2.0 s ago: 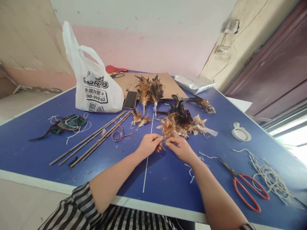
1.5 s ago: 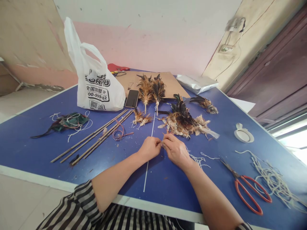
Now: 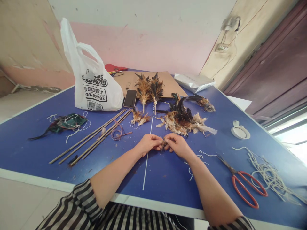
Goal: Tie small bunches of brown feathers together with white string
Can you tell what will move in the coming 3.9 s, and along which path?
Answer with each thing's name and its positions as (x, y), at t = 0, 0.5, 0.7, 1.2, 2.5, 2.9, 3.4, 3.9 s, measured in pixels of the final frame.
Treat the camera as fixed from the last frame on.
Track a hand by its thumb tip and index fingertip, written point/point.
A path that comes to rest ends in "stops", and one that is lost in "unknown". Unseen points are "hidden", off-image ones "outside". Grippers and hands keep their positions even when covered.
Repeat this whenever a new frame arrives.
left hand: (165, 142)/(164, 142) (166, 145)/(163, 146) (165, 143)/(163, 144) (164, 143)/(162, 143) (163, 147)/(161, 146) (159, 145)/(163, 146) (160, 142)/(162, 143) (156, 138)/(156, 139)
right hand: (166, 140)/(165, 142) (163, 141)/(164, 144) (165, 137)/(163, 139) (165, 142)/(162, 139) (163, 145)/(161, 144) (165, 146)/(161, 143) (163, 144)/(163, 144) (171, 140)/(172, 140)

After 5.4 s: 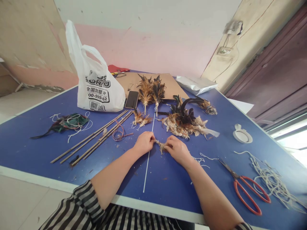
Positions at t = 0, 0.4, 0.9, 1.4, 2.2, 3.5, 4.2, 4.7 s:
small tied bunch of brown feathers: (162, 147) (163, 150) (164, 152) (164, 149) (144, 119) stops
small loose bunch of brown feathers: hidden hidden hidden hidden hidden (170, 138) (178, 128) (173, 132)
left hand: (154, 140)/(155, 142) (153, 142)/(155, 142) (153, 141)/(154, 142) (154, 143)/(161, 142) (140, 123)/(139, 121) (162, 139)/(163, 140) (158, 120)/(160, 121) (170, 132)/(169, 133)
right hand: (167, 146)/(166, 149) (163, 145)/(162, 147) (163, 145)/(163, 147) (176, 133)/(173, 132) (177, 133)/(175, 133) (170, 142)/(168, 136) (179, 133)/(180, 136) (176, 134)/(176, 137)

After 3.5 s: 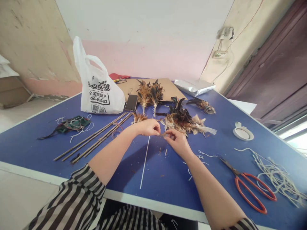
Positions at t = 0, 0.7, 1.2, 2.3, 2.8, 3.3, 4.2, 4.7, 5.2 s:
small loose bunch of brown feathers: (166, 134) (174, 126) (169, 129) (168, 134) (168, 134) (167, 134) (152, 118) (159, 123) (154, 118)
left hand: (158, 135)/(159, 136) (156, 120)/(157, 121) (166, 129)/(165, 131) (167, 135)/(166, 134) (168, 139)/(166, 140) (167, 140)/(168, 140) (155, 124)/(154, 123) (160, 128)/(160, 129) (157, 125)/(157, 125)
right hand: (166, 138)/(165, 133) (175, 130)/(176, 133) (171, 131)/(173, 134) (166, 135)/(168, 139) (167, 135)/(169, 138) (167, 135)/(167, 138) (162, 122)/(163, 123) (161, 124)/(162, 125) (162, 134)/(164, 136)

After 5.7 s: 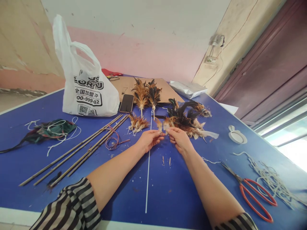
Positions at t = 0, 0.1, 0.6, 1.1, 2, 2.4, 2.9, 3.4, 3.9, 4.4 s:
small loose bunch of brown feathers: (159, 125) (162, 128) (163, 128) (153, 124) (161, 126) (163, 127) (156, 122) (158, 125) (161, 127) (164, 127)
left hand: (162, 133)/(162, 132) (163, 134)/(163, 133) (164, 134)/(163, 134) (157, 129)/(157, 130) (163, 133)/(163, 133) (165, 135)/(165, 134) (159, 130)/(158, 131) (161, 133)/(161, 132) (163, 135)/(163, 133) (164, 135)/(163, 134)
right hand: (168, 129)/(169, 131) (166, 131)/(166, 132) (167, 129)/(167, 131) (167, 127)/(168, 129) (164, 131)/(164, 132) (165, 132)/(164, 133) (173, 128)/(172, 129) (170, 126)/(171, 127) (164, 134)/(166, 134) (166, 133)/(168, 134)

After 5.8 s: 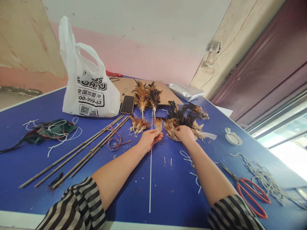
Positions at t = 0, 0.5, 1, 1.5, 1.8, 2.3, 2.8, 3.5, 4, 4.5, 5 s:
small loose bunch of brown feathers: (159, 125) (160, 126) (165, 131) (167, 131) (168, 129) (168, 129) (167, 129) (168, 130) (170, 128) (170, 129) (158, 123)
left hand: (161, 132)/(161, 132) (163, 134)/(163, 133) (165, 139)/(167, 137) (167, 139)/(167, 137) (168, 138)/(168, 137) (169, 139)/(169, 138) (170, 140)/(170, 140) (169, 138)/(169, 139) (170, 139)/(172, 138) (170, 139)/(170, 140) (163, 131)/(162, 132)
right hand: (175, 131)/(175, 132) (175, 129)/(176, 131) (172, 135)/(172, 136) (169, 137)/(169, 138) (169, 137)/(171, 138) (170, 136)/(170, 137) (170, 135)/(169, 135) (168, 140)/(172, 126) (169, 136)/(167, 136) (169, 136)/(167, 136) (176, 131)/(174, 131)

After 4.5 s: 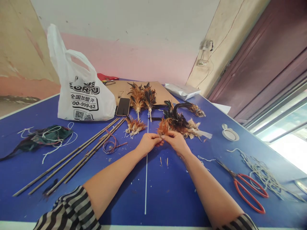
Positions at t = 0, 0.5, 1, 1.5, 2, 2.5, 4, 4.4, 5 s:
small loose bunch of brown feathers: (164, 128) (152, 124) (153, 124) (155, 127) (161, 131) (164, 128) (153, 125) (154, 127) (160, 129)
left hand: (164, 138)/(165, 140) (157, 131)/(157, 132) (157, 131)/(158, 132) (159, 134)/(160, 134) (164, 140)/(165, 138) (165, 137)/(167, 139) (157, 131)/(157, 132) (157, 133)/(159, 133) (162, 137)/(163, 136)
right hand: (163, 136)/(162, 136) (171, 130)/(170, 131) (167, 126)/(169, 127) (167, 125)/(168, 126) (167, 135)/(167, 135) (169, 137)/(168, 134) (163, 120)/(167, 122) (166, 122)/(167, 123) (165, 129)/(164, 130)

